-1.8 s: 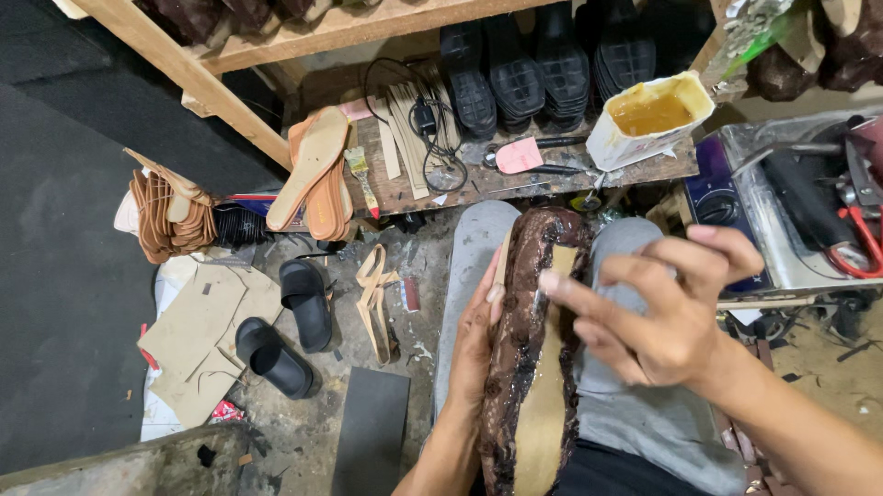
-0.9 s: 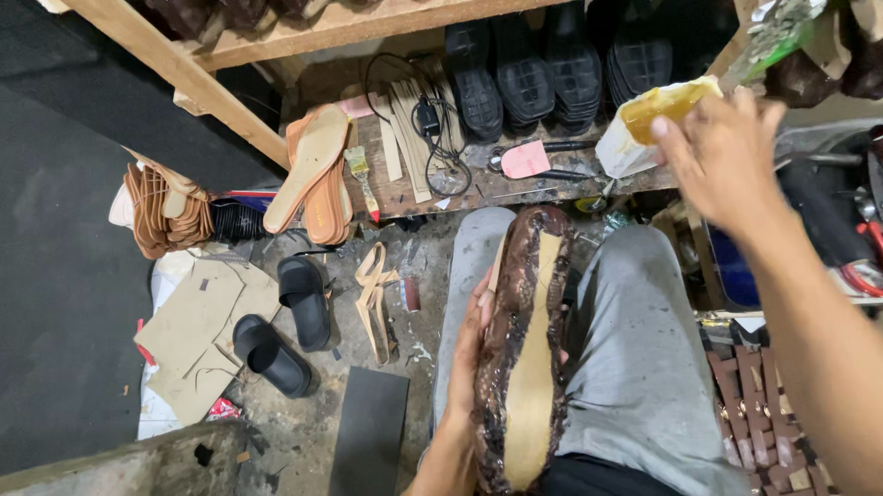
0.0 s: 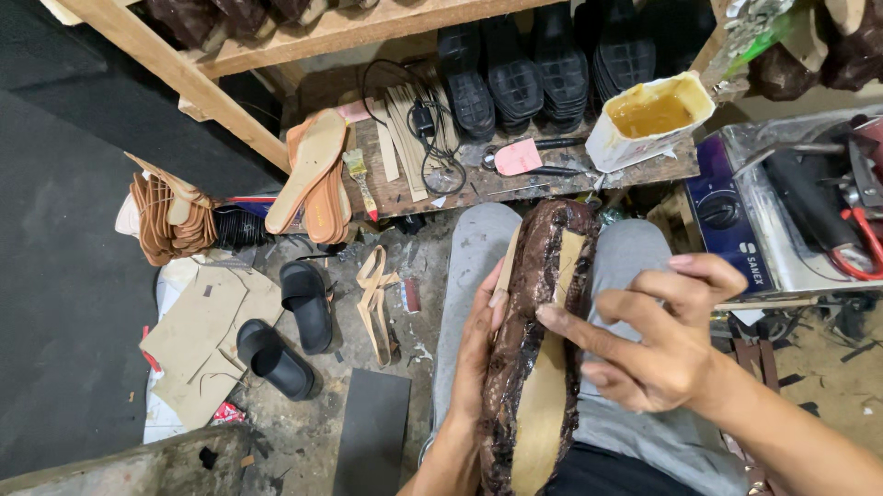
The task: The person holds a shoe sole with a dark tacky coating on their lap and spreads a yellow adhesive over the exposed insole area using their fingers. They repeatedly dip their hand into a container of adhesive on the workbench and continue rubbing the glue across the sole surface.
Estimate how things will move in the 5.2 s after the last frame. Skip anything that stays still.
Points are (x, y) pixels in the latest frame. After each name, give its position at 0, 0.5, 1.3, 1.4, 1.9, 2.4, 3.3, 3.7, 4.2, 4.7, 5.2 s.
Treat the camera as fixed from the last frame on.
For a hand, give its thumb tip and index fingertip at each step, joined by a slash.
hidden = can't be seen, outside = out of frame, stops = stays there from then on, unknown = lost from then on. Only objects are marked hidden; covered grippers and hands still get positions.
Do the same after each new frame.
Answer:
brown lace shoe on a last with tan insole: (538, 347) (539, 350) (541, 354) (542, 356) (538, 358) (540, 363) (526, 361) (526, 360) (526, 352) (515, 338) (527, 327)
left hand: (488, 304)/(513, 258) (488, 302)/(513, 258) (489, 313)/(516, 260) (493, 314)/(518, 265) (486, 326)/(516, 269) (500, 330)/(514, 268) (479, 320)/(508, 266) (479, 323)/(510, 269) (471, 319)/(507, 269) (480, 287)/(540, 279) (482, 273)/(542, 266)
right hand: (578, 353)/(550, 296) (574, 383)/(549, 333) (577, 357)/(552, 307) (580, 353)/(557, 306) (593, 332)/(567, 285) (603, 305)/(582, 258) (606, 296)/(587, 249) (579, 312)/(562, 259) (556, 326)/(536, 281) (644, 112)/(655, 106) (642, 206)/(589, 212)

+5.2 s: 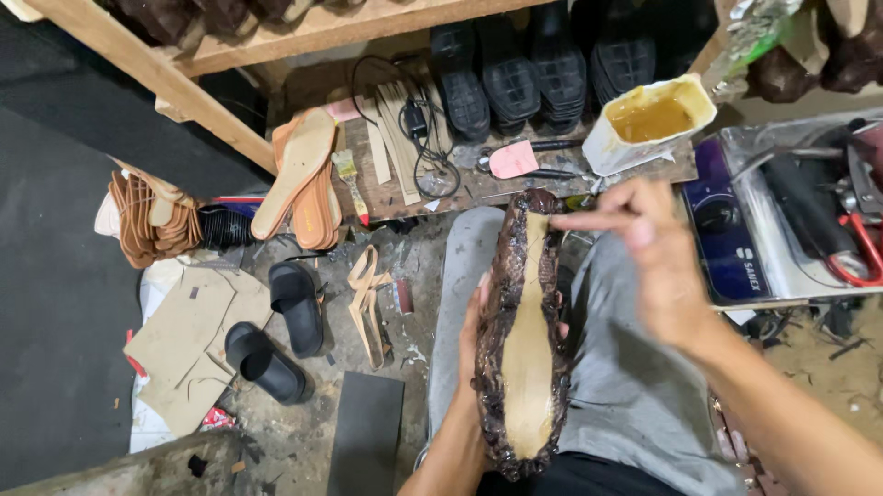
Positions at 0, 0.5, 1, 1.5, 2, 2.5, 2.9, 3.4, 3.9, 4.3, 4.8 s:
brown lace shoe on a last with tan insole: (523, 335) (503, 319) (513, 342) (500, 335) (496, 339) (500, 337) (575, 311) (584, 269) (556, 249) (571, 253) (574, 267)
left hand: (477, 280)/(538, 273) (462, 271)/(511, 267) (469, 292)/(530, 281) (462, 282)/(516, 266) (466, 305)/(534, 296) (501, 316)/(557, 311) (498, 327)/(488, 269) (531, 334)/(499, 274) (521, 315)/(504, 284) (534, 321)/(525, 292) (535, 335)/(530, 311)
right hand: (645, 217)/(589, 221) (564, 454)/(517, 388) (610, 305)/(592, 233) (537, 459)/(524, 388) (735, 367)/(685, 285) (684, 323)/(689, 268) (606, 307)/(618, 243) (642, 152)/(641, 121) (659, 115)/(675, 122) (667, 354)/(603, 286) (608, 375)/(574, 317)

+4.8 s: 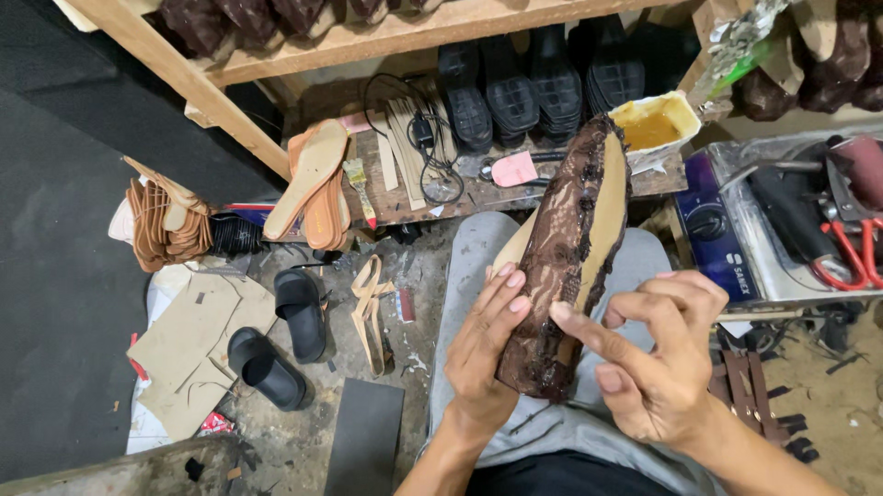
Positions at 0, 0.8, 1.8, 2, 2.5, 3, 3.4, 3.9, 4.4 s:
brown lace shoe on a last with tan insole: (568, 259) (576, 281) (540, 254) (553, 253) (585, 240) (585, 240) (583, 235) (577, 246) (571, 264)
left hand: (532, 324)/(527, 298) (545, 351)/(520, 320) (510, 328)/(480, 287) (507, 325)/(486, 290) (560, 328)/(513, 262) (544, 320)/(514, 270) (560, 312)/(525, 257) (545, 314)/(529, 254) (537, 335)/(517, 275)
right hand: (599, 355)/(568, 303) (627, 319)/(597, 276) (683, 227)/(725, 153) (641, 259)/(697, 181) (661, 241)/(709, 174) (686, 245)/(739, 189) (697, 260)/(771, 205) (620, 341)/(600, 294) (641, 258)/(625, 204)

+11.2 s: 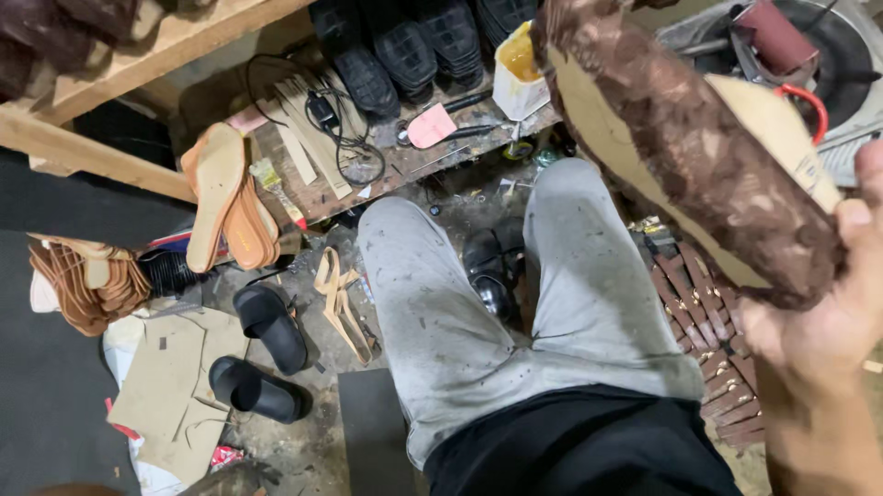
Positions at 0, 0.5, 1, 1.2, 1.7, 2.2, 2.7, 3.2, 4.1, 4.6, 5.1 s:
brown lace shoe on a last with tan insole: (690, 152) (662, 165) (648, 179) (593, 191) (544, 276) (480, 298) (461, 278) (466, 250) (485, 252) (483, 252) (471, 256)
white tub of yellow adhesive: (521, 72) (521, 72) (521, 72) (521, 72) (521, 72) (542, 68) stops
right hand: (836, 213)/(849, 141) (810, 221)/(822, 156) (773, 214)/(791, 152) (711, 204)/(705, 156) (596, 179)/(554, 154) (586, 73)/(549, 51) (597, 92)/(577, 91) (531, 333)/(484, 256) (556, 339)/(505, 289) (556, 334)/(507, 299) (557, 314)/(513, 290)

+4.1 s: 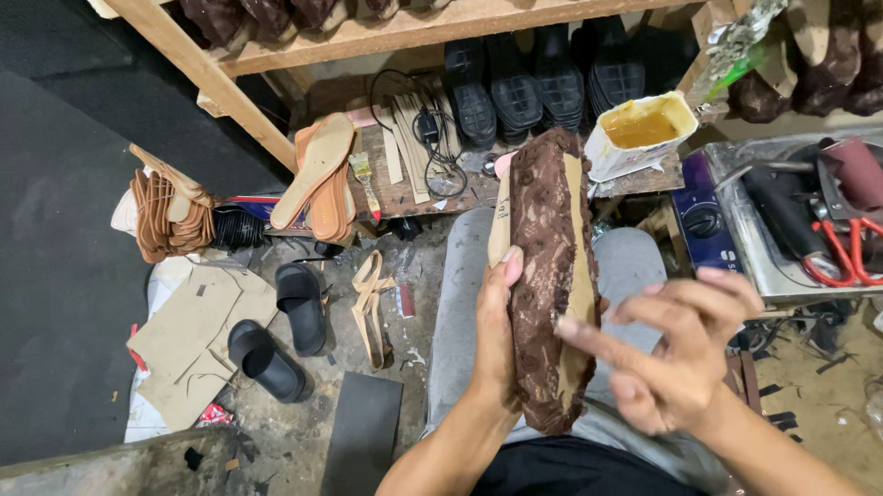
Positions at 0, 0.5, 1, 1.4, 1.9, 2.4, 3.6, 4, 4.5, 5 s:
brown lace shoe on a last with tan insole: (548, 280) (546, 278) (532, 280) (516, 295) (525, 277) (550, 285) (552, 293) (549, 292) (548, 292) (532, 291)
left hand: (508, 255)/(558, 249) (511, 255)/(556, 245) (502, 259)/(531, 242) (471, 288)/(475, 237) (477, 280)/(485, 223) (511, 298)/(510, 218) (520, 297)/(517, 221) (522, 293)/(517, 221) (522, 304)/(515, 220) (497, 296)/(501, 232)
right hand: (607, 365)/(565, 311) (604, 364)/(563, 321) (611, 344)/(572, 315) (664, 154)/(642, 120) (645, 229)/(620, 204) (614, 339)/(578, 279) (600, 402)/(563, 349) (602, 399)/(564, 354) (605, 347)/(570, 305) (687, 167)/(662, 156)

